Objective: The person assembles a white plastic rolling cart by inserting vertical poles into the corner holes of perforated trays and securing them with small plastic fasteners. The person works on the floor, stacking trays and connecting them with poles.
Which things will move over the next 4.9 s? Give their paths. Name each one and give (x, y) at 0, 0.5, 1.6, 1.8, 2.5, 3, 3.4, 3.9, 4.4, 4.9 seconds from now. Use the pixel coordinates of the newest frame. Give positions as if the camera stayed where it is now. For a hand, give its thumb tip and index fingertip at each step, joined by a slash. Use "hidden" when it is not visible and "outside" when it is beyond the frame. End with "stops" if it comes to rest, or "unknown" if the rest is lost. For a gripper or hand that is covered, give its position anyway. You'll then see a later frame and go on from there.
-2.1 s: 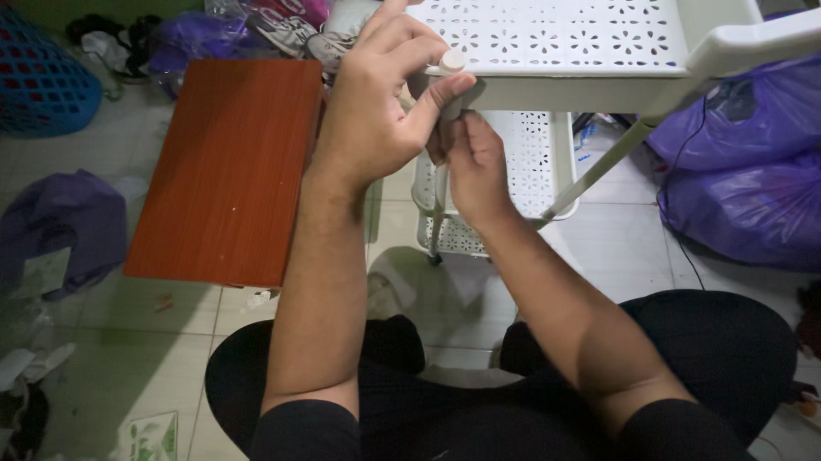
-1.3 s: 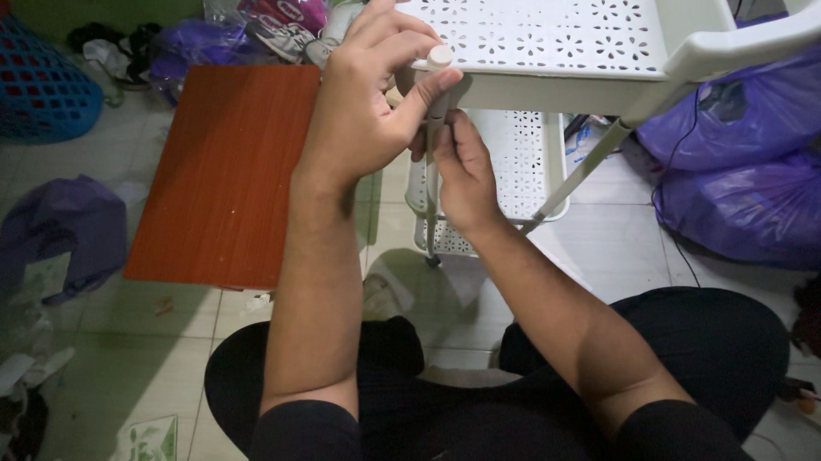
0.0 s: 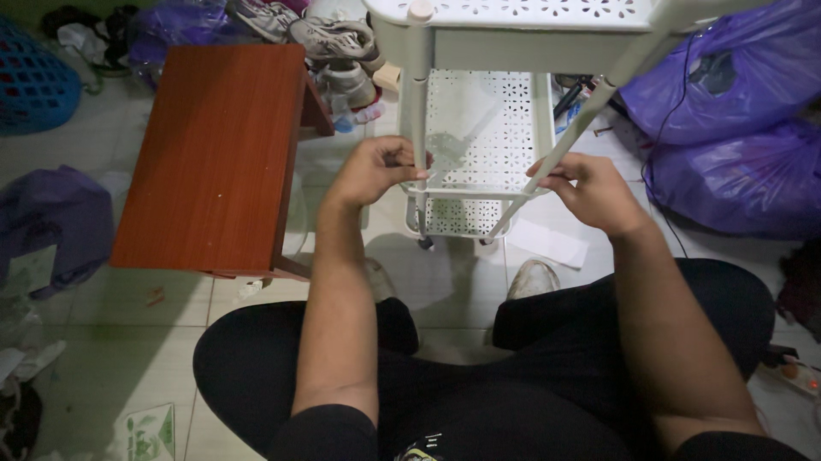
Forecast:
white wheeled cart base: (477, 141) (477, 136) (437, 133) (431, 134) (454, 109) (459, 105) (467, 107) (474, 100) (467, 95) (464, 138)
left hand: (423, 178)/(421, 164) (410, 203)/(393, 174) (377, 177)/(372, 181) (412, 182)/(405, 198) (357, 145)/(359, 152) (313, 87)/(301, 105) (502, 219)/(490, 197) (465, 182)/(457, 171) (419, 152)/(405, 151) (380, 139)/(372, 122)
right hand: (542, 182)/(533, 171) (546, 196)/(549, 165) (515, 166)/(490, 146) (533, 142)/(511, 119) (496, 167)/(478, 153) (545, 142)/(542, 109) (569, 149)/(562, 116) (554, 172)/(551, 142) (488, 222)/(484, 179) (436, 269)/(416, 233)

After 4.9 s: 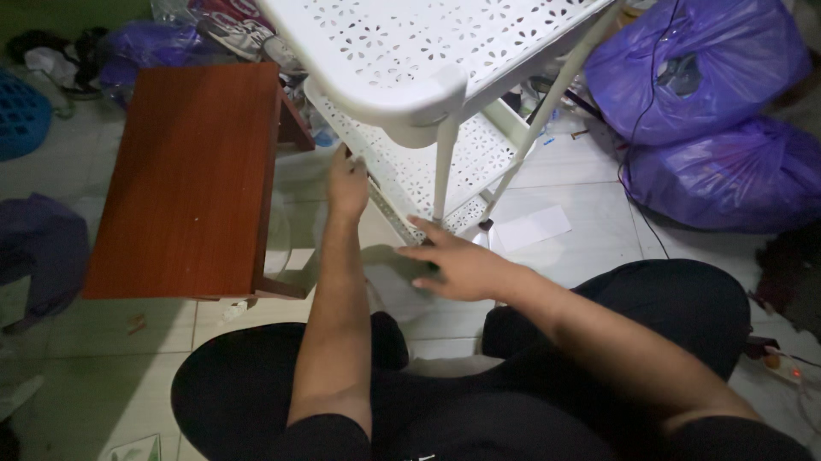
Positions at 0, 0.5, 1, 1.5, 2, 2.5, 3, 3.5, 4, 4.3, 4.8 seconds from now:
white perforated tray with handle: (430, 38) (430, 38) (453, 43) (445, 35) (441, 29) (457, 22) outside outside outside outside outside
white plastic pole: (444, 169) (444, 169) (446, 183) (442, 193) (438, 192) (449, 178) stops
white plastic pole: (549, 105) (549, 105) (549, 105) (549, 105) (549, 105) (549, 105) (572, 129) (593, 109) (596, 111) (600, 104) (564, 102)
left hand: (362, 159)/(353, 143) (354, 143)/(319, 115) (431, 147)/(396, 72) (441, 143)/(395, 97) (441, 127)/(385, 78) (446, 108)/(406, 72) (628, 37)/outside (594, 31)/(581, 31) (593, 31)/(588, 9) (587, 23)/(578, 17) (664, 34)/outside
right hand: (418, 287)/(396, 252) (477, 174)/(495, 152) (458, 155)/(426, 147) (447, 156)/(430, 152) (439, 160)/(423, 157) (497, 141)/(499, 126) (616, 48)/(603, 24) (596, 45)/(578, 33) (593, 47)/(579, 29) (597, 43)/(581, 27) (647, 30)/(610, 13)

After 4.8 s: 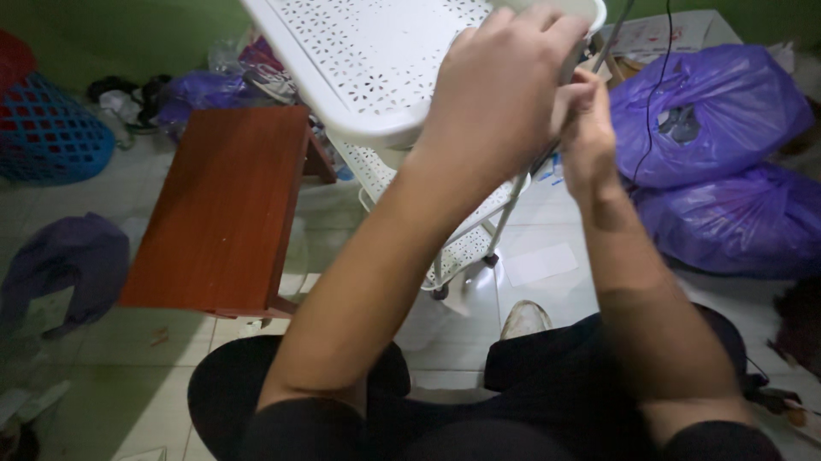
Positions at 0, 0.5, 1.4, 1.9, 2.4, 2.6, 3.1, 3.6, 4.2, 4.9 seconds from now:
white perforated tray with handle: (404, 45) (397, 32) (405, 24) (311, 66) (169, 174) (167, 198) (195, 243) (202, 225) (202, 219) (179, 214)
left hand: (578, 88)/(573, 30) (180, 31)/(158, 21) (305, 55)/(293, 34) (140, 76)/(172, 49) (37, 193)/(67, 173) (60, 242)/(89, 219) (107, 297)/(125, 281) (118, 318)/(125, 315) (129, 302)/(94, 304) (405, 249)/(409, 210)
right hand: (595, 84)/(566, 70) outside outside outside (286, 171)/(290, 135) (267, 218)/(275, 187) (280, 264)/(283, 237) (271, 270)/(286, 243) (271, 308)/(268, 263) (460, 243)/(451, 232)

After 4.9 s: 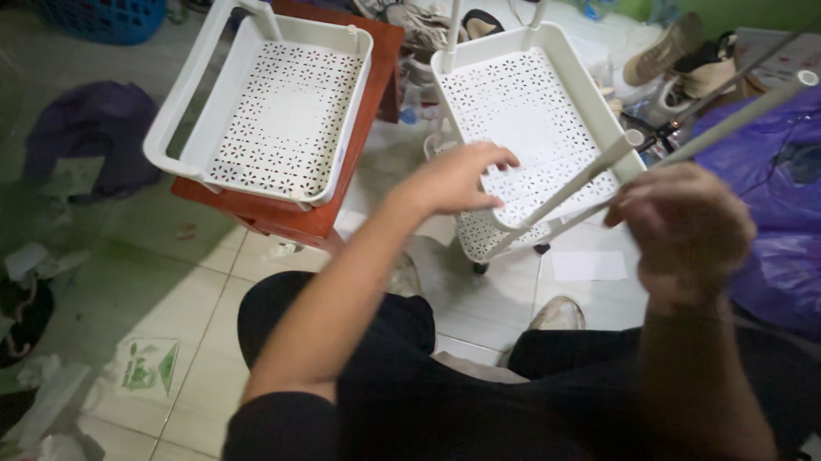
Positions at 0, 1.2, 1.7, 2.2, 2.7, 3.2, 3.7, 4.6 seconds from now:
white plastic pole: (577, 183) (571, 158) (577, 158) (578, 152) (583, 155) (584, 156) (587, 154) (308, 51)
left hand: (499, 206)/(513, 168) (536, 221)/(529, 207) (537, 222)/(536, 208) (535, 217)/(540, 206) (538, 216)/(538, 200) (540, 213)/(533, 202) (542, 217)/(543, 194) (310, 130)/(299, 118)
right hand: (630, 210)/(637, 196) (544, 190)/(542, 173) (558, 184)/(551, 168) (551, 182)/(556, 162) (553, 186)/(556, 166) (551, 189)/(551, 168) (544, 188)/(560, 171) (512, 231)/(514, 208)

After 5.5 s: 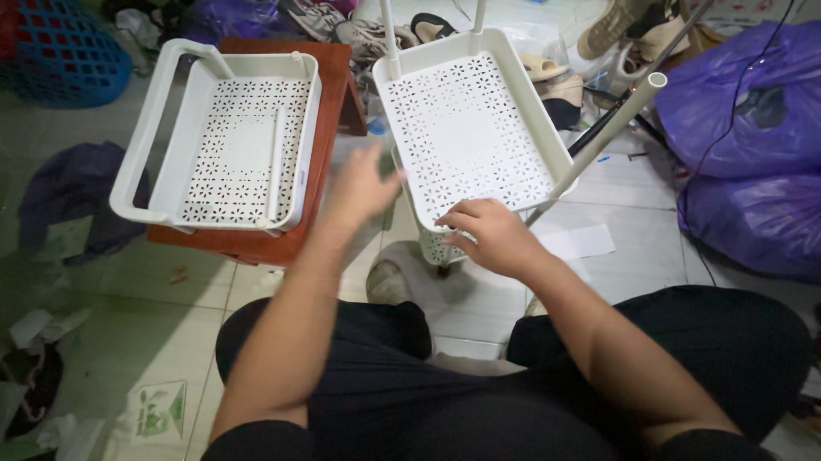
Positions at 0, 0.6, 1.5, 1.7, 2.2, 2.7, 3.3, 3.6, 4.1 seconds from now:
white wheeled cart base: (468, 131) (464, 136) (457, 139) (457, 139) (457, 139) (457, 139) (457, 139) (457, 139) (444, 138)
white plastic pole: (605, 136) (605, 136) (536, 164) (532, 164) (550, 156) (466, 75) (241, 134) (266, 163) (256, 164)
left hand: (403, 177)/(374, 145) (392, 184)/(386, 144) (517, 225)/(506, 205) (517, 226)/(505, 207) (521, 228)/(512, 202) (458, 138)/(455, 115) (251, 198)/(240, 200) (262, 219)/(243, 217) (365, 190)/(349, 197)
right hand: (447, 240)/(443, 223) (569, 193)/(557, 157) (520, 196)/(513, 186) (517, 194)/(513, 183) (516, 192)/(531, 170) (520, 191)/(527, 169) (493, 228)/(489, 219) (492, 228)/(488, 218) (521, 179)/(519, 175)

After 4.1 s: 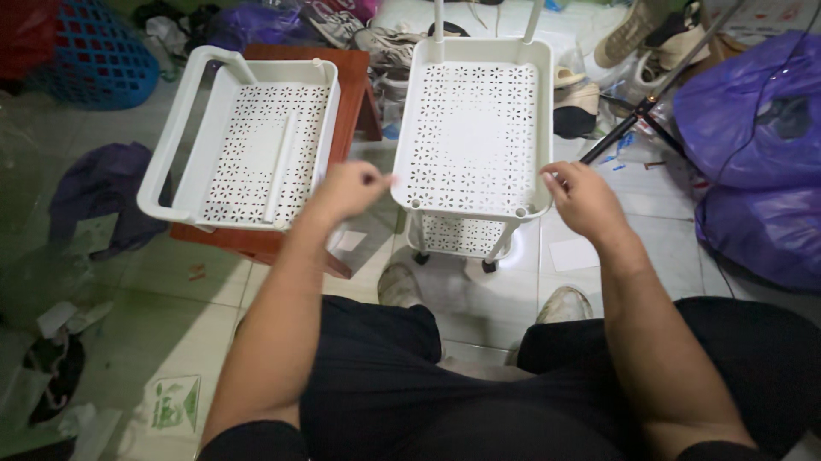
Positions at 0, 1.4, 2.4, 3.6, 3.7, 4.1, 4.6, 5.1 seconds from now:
white wheeled cart base: (472, 133) (524, 139) (523, 126) (513, 138) (516, 139) (544, 142) (529, 144) (529, 144)
white plastic pole: (534, 19) (534, 19) (534, 19) (534, 19) (534, 19) (534, 19) (484, 166) (481, 164)
left hand: (391, 183)/(375, 189) (481, 231)/(487, 219) (482, 211)/(495, 176) (438, 180)/(437, 135) (436, 180)/(437, 143) (446, 224)/(462, 199) (465, 227)/(459, 214) (461, 228)/(458, 220)
right hand: (547, 176)/(545, 173) (609, 180)/(606, 157) (729, 178)/(728, 160) (500, 232)/(500, 219) (484, 230)/(489, 219) (478, 221)/(487, 190) (474, 201)/(461, 184) (469, 203)/(467, 193)

